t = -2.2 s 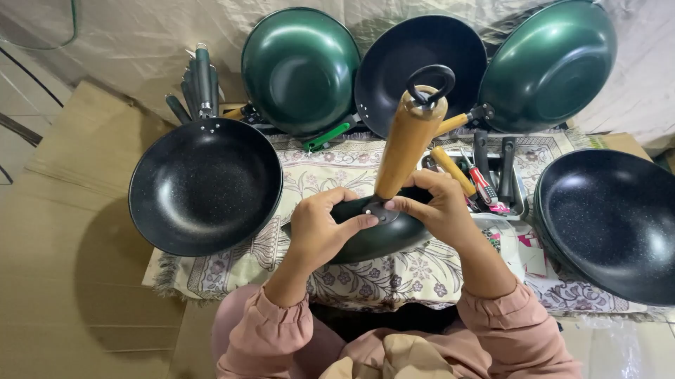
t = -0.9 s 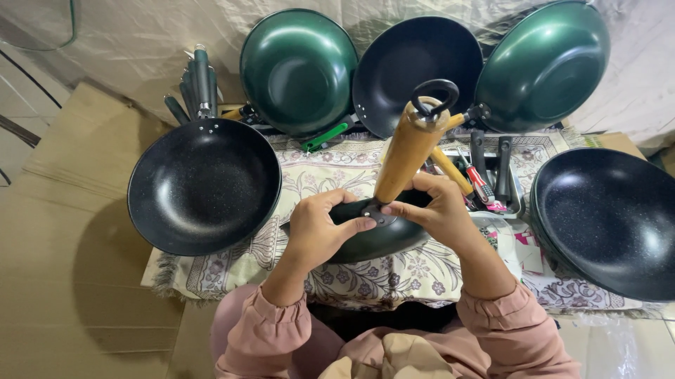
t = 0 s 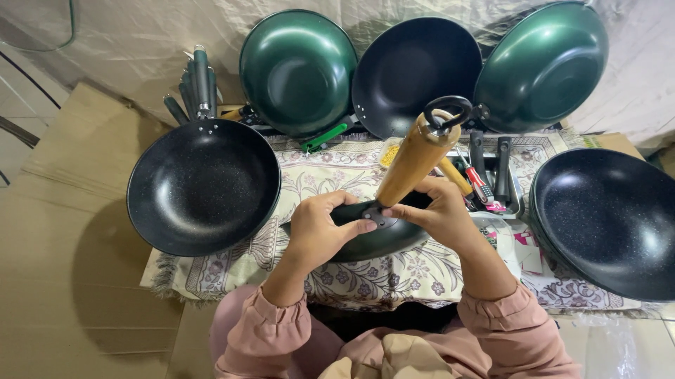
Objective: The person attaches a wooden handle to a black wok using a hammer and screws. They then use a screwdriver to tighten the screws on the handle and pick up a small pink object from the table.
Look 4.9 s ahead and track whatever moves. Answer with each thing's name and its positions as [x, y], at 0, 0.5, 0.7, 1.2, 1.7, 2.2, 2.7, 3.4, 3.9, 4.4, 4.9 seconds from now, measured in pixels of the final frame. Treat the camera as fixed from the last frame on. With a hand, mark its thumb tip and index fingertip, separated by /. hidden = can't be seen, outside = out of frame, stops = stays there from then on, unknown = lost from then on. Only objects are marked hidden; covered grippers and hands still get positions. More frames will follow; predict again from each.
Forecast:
dark green wok: [373, 236] [374, 236] [375, 236] [376, 236] [376, 237] [376, 237] [381, 231] [391, 227] stops
wooden handle with black hanging loop: [416, 161] [418, 162] [416, 161] [418, 161] [415, 161] [414, 163] [407, 156] [396, 149] [396, 151] [402, 155] [402, 157]
left hand: [371, 226]/[358, 214] [371, 227]/[359, 214] [372, 225]/[359, 215] [372, 225]/[359, 215] [373, 226]/[361, 215] [377, 218]/[363, 215] [376, 211]/[364, 209] stops
right hand: [382, 211]/[389, 200] [385, 210]/[390, 197] [381, 210]/[389, 200] [385, 211]/[392, 200] [383, 211]/[393, 203] [382, 211]/[392, 203] [401, 204]/[409, 188] [487, 232]/[484, 229] [472, 243]/[469, 239] [471, 247]/[469, 242] [473, 245]/[474, 239]

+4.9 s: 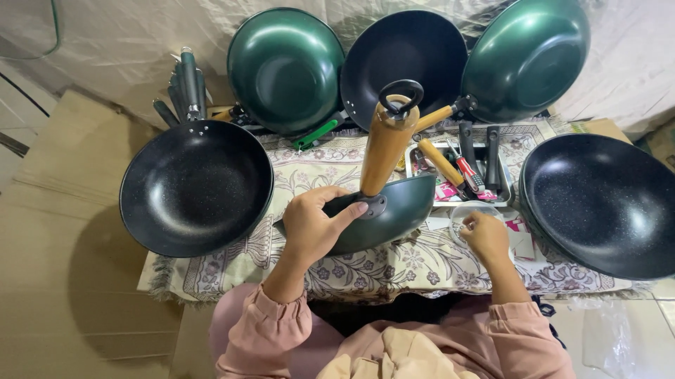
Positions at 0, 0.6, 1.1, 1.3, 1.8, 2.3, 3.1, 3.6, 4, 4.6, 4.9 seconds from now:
small silver screw: hidden hidden hidden hidden hidden hidden hidden [466, 223] [454, 172] [426, 185] [410, 193]
right hand: [466, 233]/[467, 227] [474, 231]/[471, 222] [464, 232]/[459, 229] [463, 232]/[459, 229] [458, 235]/[455, 230] [459, 235]/[457, 231] [461, 237]/[458, 230] [470, 225]/[465, 216] [456, 177]/[457, 156] [373, 179]/[343, 164] [364, 181]/[336, 184]

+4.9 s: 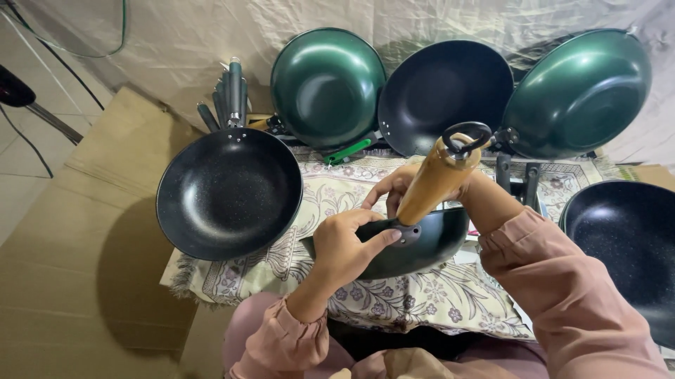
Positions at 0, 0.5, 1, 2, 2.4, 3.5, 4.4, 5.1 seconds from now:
dark green wok: [408, 247] [408, 250] [407, 253] [395, 256] [398, 254] [418, 244] [410, 242] [412, 243]
wooden handle with black hanging loop: [437, 179] [438, 182] [439, 180] [439, 195] [435, 197] [409, 213] stops
small silver screw: [443, 224] [416, 233] hidden hidden hidden hidden hidden hidden
left hand: [394, 231]/[385, 230] [395, 232]/[383, 233] [396, 231]/[385, 231] [407, 244]/[400, 240] [406, 246]/[399, 245] [410, 249]/[392, 258] [399, 248]/[389, 255] [400, 249]/[390, 256]
right hand: [399, 208]/[370, 206] [399, 221]/[354, 199] [419, 239]/[376, 178] [415, 239]/[403, 185] [413, 222]/[415, 176] [507, 267]/[506, 272] stops

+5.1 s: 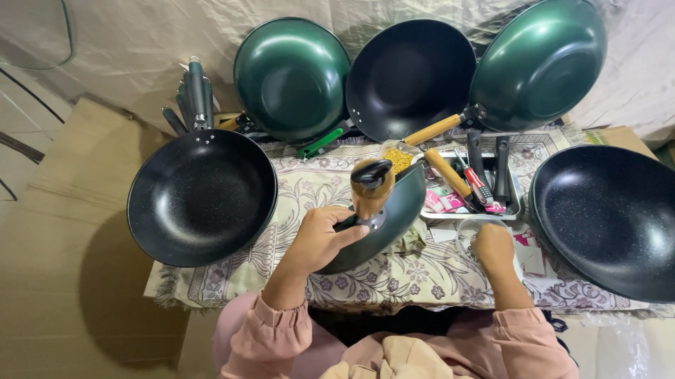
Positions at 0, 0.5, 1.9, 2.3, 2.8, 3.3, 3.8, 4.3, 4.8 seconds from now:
dark green wok: [379, 222] [380, 224] [358, 230] stops
wooden handle with black hanging loop: [371, 191] [386, 194] [395, 197] [401, 201] stops
small metal nut: hidden [424, 218] [380, 226] stops
right hand: [480, 241]/[483, 241] [430, 228]/[427, 215] [386, 228]/[385, 224] [382, 233]/[389, 227] [385, 231]/[391, 219] [387, 228]/[381, 226] stops

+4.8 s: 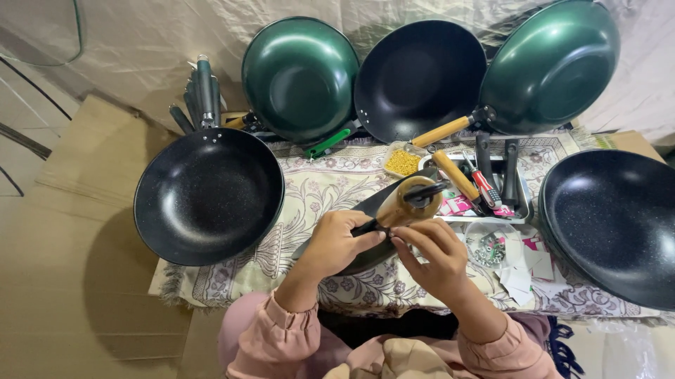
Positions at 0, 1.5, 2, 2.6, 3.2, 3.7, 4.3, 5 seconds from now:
dark green wok: [367, 233] [368, 232] [367, 232] [368, 233] [368, 232] [369, 233] [370, 229] [389, 228]
wooden handle with black hanging loop: [409, 204] [413, 203] [412, 204] [413, 203] [411, 203] [410, 200] [419, 203] [393, 187]
left hand: [381, 235]/[378, 239] [382, 235]/[380, 237] [381, 237]/[384, 225] [381, 236]/[382, 223] [383, 236]/[385, 224] [381, 235]/[385, 223] [384, 234]/[386, 223] [380, 228]/[379, 218]
right hand: [397, 232]/[394, 229] [395, 230]/[396, 230] [396, 231]/[393, 229] [394, 230]/[393, 228] [401, 230]/[391, 229] [396, 230]/[393, 229] [400, 229]/[397, 227] [492, 242]/[486, 239]

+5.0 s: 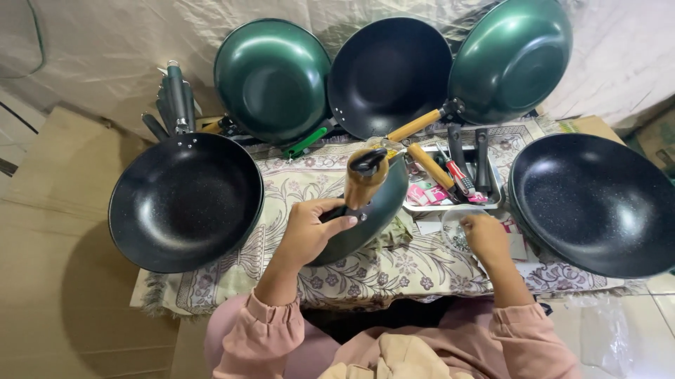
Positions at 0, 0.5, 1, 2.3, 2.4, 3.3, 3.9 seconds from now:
dark green wok: [364, 219] [363, 218] [363, 217] [350, 227] stops
wooden handle with black hanging loop: [364, 179] [365, 179] [364, 178] [381, 194] [381, 194] [386, 196] [388, 196]
right hand: [467, 227]/[461, 225] [448, 225]/[446, 222] [450, 225]/[452, 221] [365, 170]/[366, 161] [361, 180]/[360, 170] [364, 208]/[361, 210] [367, 193]/[370, 198]

